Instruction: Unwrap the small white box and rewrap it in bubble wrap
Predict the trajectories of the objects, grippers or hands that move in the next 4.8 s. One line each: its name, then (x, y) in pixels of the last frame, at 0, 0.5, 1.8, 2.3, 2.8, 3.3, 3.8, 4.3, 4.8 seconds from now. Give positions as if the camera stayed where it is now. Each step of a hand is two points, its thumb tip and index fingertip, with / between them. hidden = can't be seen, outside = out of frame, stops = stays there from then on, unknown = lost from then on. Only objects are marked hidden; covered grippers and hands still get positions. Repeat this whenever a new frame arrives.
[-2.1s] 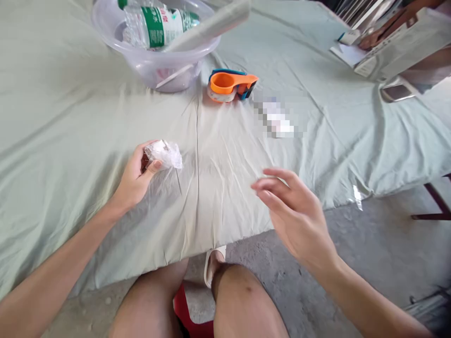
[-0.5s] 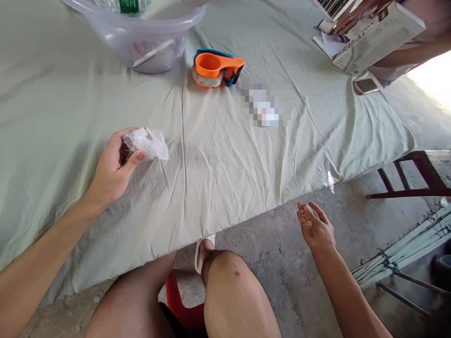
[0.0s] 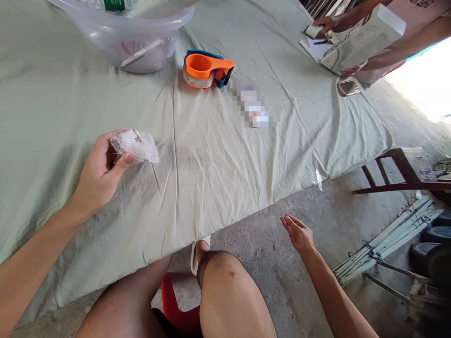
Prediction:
small white box with red logo: (125, 148) (125, 147) (133, 152) (133, 149) (137, 151) (138, 152) (140, 153) (138, 160) (140, 160)
bubble wrap sheet: (136, 146) (138, 146) (146, 154) (148, 151) (151, 153) (144, 153) (146, 155) (148, 160) (144, 159)
left hand: (137, 154)/(126, 133) (136, 152)/(129, 133) (143, 159)/(137, 136) (144, 159)/(137, 136) (145, 160)/(138, 137) (146, 161)/(140, 138) (145, 160)/(143, 140) (148, 168)/(145, 142) (154, 170)/(143, 153)

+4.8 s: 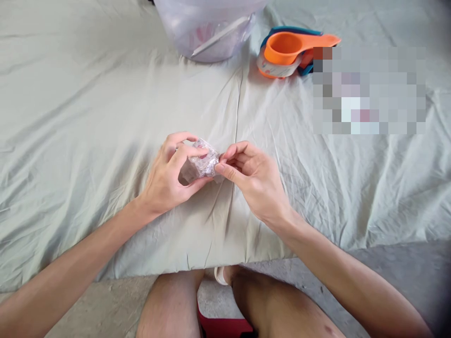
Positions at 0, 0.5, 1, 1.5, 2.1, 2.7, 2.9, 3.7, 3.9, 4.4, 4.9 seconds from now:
small white box with red logo: (200, 161) (201, 162) (202, 168) (197, 168) (197, 154) (169, 131) (172, 137) (180, 164) (184, 166) (186, 173) (186, 173)
bubble wrap sheet: (206, 161) (208, 163) (208, 169) (205, 168) (210, 164) (194, 145) (191, 147) (199, 170) (202, 173) (209, 181) (206, 182)
left hand: (211, 173)/(206, 154) (212, 175)/(208, 146) (217, 186)/(216, 151) (216, 180)/(213, 153) (200, 164)/(213, 149) (150, 113)/(166, 118) (155, 116)/(169, 120) (202, 166)/(195, 161) (196, 162)/(191, 169) (217, 186)/(200, 174) (208, 178)/(202, 174)
right hand: (210, 161)/(226, 160) (217, 164)/(223, 162) (216, 170)/(221, 177) (221, 176)/(225, 185) (226, 175)/(224, 184) (245, 194)/(240, 200) (256, 182)/(254, 189) (218, 166)/(218, 169) (225, 160)/(227, 165) (224, 158)/(221, 164) (225, 157)/(222, 161)

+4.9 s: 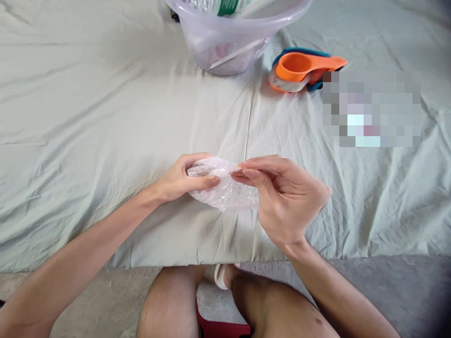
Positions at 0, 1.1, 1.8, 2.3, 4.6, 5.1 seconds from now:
small white box with red logo: (204, 175) (199, 171) (199, 173) (195, 163) (201, 171) (204, 172)
bubble wrap sheet: (223, 184) (219, 177) (218, 172) (213, 162) (217, 170) (221, 172)
left hand: (225, 180)/(217, 177) (216, 171)/(219, 166) (212, 157)/(202, 169) (203, 144)/(193, 162) (210, 150)/(198, 171) (213, 156)/(205, 169)
right hand: (243, 163)/(241, 166) (246, 173)/(237, 177) (226, 208)/(216, 219) (322, 254)/(316, 262) unknown

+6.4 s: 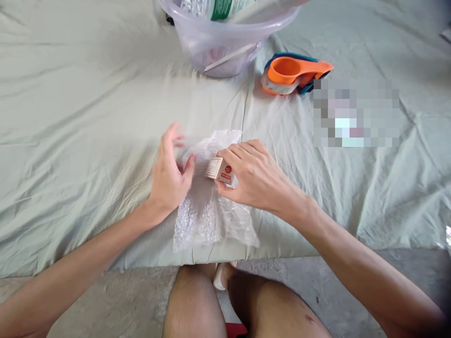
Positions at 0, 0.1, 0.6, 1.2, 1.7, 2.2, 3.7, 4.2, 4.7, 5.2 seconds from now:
small white box with red logo: (221, 170) (221, 167) (275, 122) (267, 108) stops
bubble wrap sheet: (211, 197) (220, 184) stops
orange and blue tape dispenser: (295, 74) (295, 74) (295, 74) (295, 74) (295, 74) (295, 74) (303, 66) (251, 151) (235, 162) (236, 159)
left hand: (193, 149)/(186, 126) (187, 152)/(196, 131) (200, 173)/(219, 162) (210, 182)/(219, 158) (209, 182)/(211, 146) (209, 181)/(216, 145) (201, 170)/(211, 148) (203, 170)/(205, 132) (204, 167)/(213, 135) (209, 171)/(209, 139)
right hand: (217, 175)/(215, 163) (219, 176)/(210, 160) (275, 112)/(283, 112) (233, 151)/(215, 133) (233, 181)/(228, 157) outside (276, 84)/(292, 65) (232, 172)/(233, 122) (223, 133)/(215, 157) (286, 125)/(264, 132)

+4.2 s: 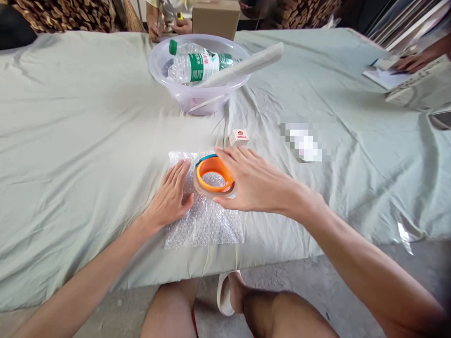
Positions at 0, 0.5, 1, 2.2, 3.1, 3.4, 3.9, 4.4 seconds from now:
orange and blue tape dispenser: (224, 177) (211, 188) (211, 186) (203, 177) (213, 182) stops
left hand: (193, 192)/(191, 163) (191, 191)/(195, 169) (196, 193)/(193, 169) (187, 183)/(179, 164) (200, 194)/(198, 167) (201, 192)/(200, 167) (198, 193)/(197, 168) (196, 194)/(194, 170)
right hand: (213, 193)/(211, 156) (201, 168)/(201, 181) (246, 158)/(233, 162) (242, 167)/(238, 169) (255, 161)/(249, 166) (260, 160)/(255, 164) (266, 164)/(262, 174) (275, 161)/(271, 172)

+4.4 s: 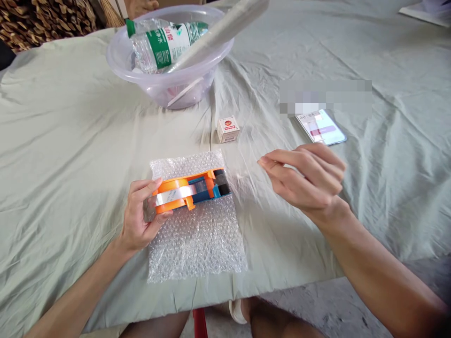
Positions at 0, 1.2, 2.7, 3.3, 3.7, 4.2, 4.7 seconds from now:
orange and blue tape dispenser: (189, 192) (183, 194) (180, 188) (172, 188) (170, 188) (165, 182) (166, 183)
left hand: (171, 209)/(159, 182) (166, 209)/(153, 191) (150, 195)/(151, 171) (144, 194)/(142, 169) (147, 187)/(142, 169) (146, 185)/(137, 170) (144, 185)/(138, 170)
right hand: (267, 155)/(263, 172) (274, 147)/(266, 161) (256, 168)/(251, 180) (238, 180)/(240, 194) (218, 189)/(221, 201) (227, 184)/(222, 191) (249, 163)/(252, 149)

